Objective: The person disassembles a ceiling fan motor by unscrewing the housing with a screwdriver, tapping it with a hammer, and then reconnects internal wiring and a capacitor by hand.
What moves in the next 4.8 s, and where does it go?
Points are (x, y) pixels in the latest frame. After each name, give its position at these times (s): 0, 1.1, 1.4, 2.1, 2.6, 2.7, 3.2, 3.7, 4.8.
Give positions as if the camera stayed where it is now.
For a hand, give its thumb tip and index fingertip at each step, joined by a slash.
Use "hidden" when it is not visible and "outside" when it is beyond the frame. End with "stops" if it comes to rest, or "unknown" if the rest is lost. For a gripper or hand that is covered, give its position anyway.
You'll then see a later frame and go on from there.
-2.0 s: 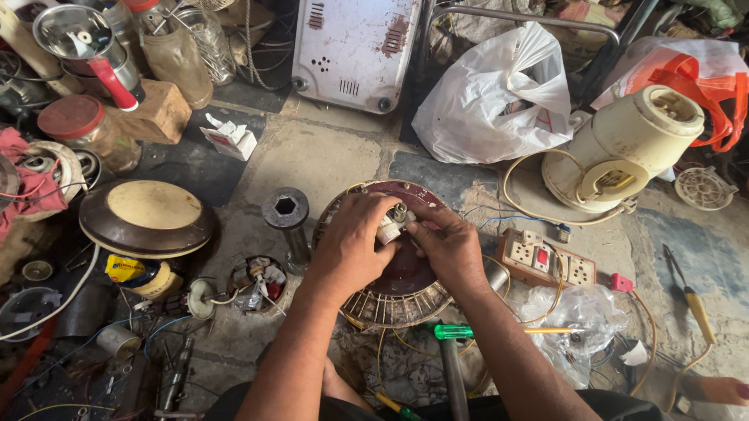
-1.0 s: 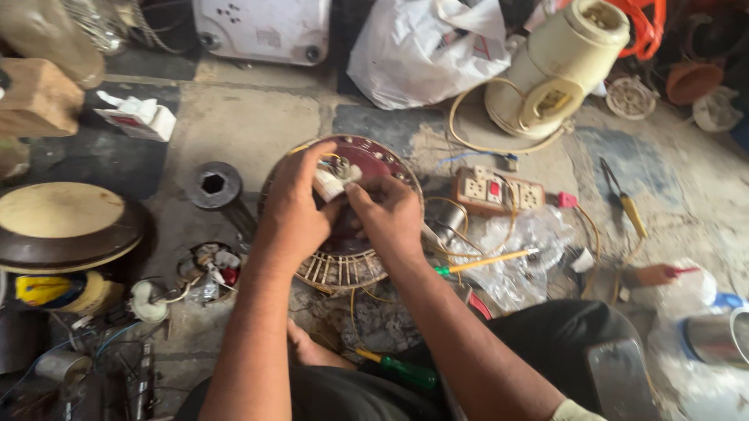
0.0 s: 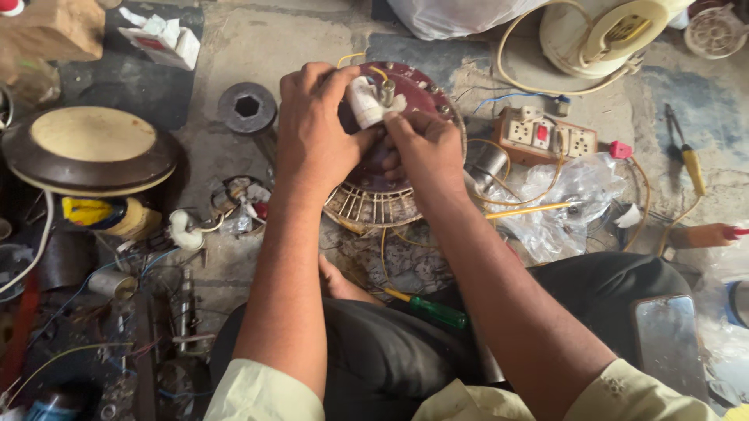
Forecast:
white cylindrical capacitor: (364, 103) (367, 96) (367, 97) (362, 75) (362, 75) (362, 75) (362, 75) (365, 71) (371, 97)
small yellow tester screwdriver: hidden hidden hidden hidden hidden hidden (497, 210) (477, 130) (405, 127)
metal-handled hammer: hidden (482, 305) (450, 304) (419, 233) stops
left hand: (376, 130)/(356, 71) (383, 126)/(362, 66) (384, 125)/(360, 65) (405, 134)/(362, 49) (463, 235)/(459, 235) (469, 231)/(462, 233) (481, 212)/(489, 200) (393, 96)/(342, 10) (391, 97)/(369, 65)
right hand: (392, 112)/(388, 128) (451, 249)/(474, 225) (429, 261)/(446, 239) (748, 308)/(741, 275) outside outside (507, 224)/(507, 200) (488, 151)/(483, 133) (404, 140)/(405, 121)

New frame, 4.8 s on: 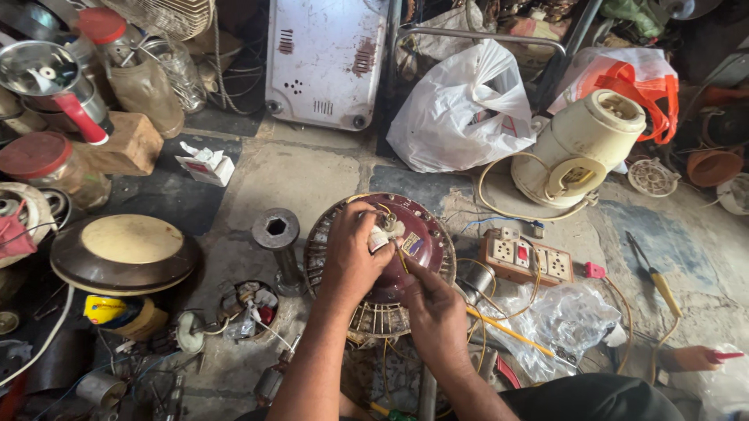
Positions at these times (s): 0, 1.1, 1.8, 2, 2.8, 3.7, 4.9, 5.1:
white cylindrical capacitor: (378, 239) (378, 237) (379, 236) (379, 236) (378, 237) (372, 232) (433, 206) (479, 242)
small yellow tester screwdriver: (408, 267) (416, 295) (419, 287) (421, 289) (409, 263) (439, 241) (462, 195) (512, 230)
left hand: (397, 242)/(379, 217) (394, 242)/(377, 218) (396, 241)/(376, 214) (394, 241)/(377, 214) (394, 242)/(375, 217) (392, 241)/(378, 201) (383, 236)/(385, 198) (419, 246)/(420, 207)
right hand: (408, 279)/(408, 260) (416, 262)/(408, 270) (416, 262)/(409, 264) (419, 258)/(410, 266) (413, 258)/(408, 265) (414, 256)/(419, 248) (438, 220)/(448, 203) (489, 258)/(490, 225)

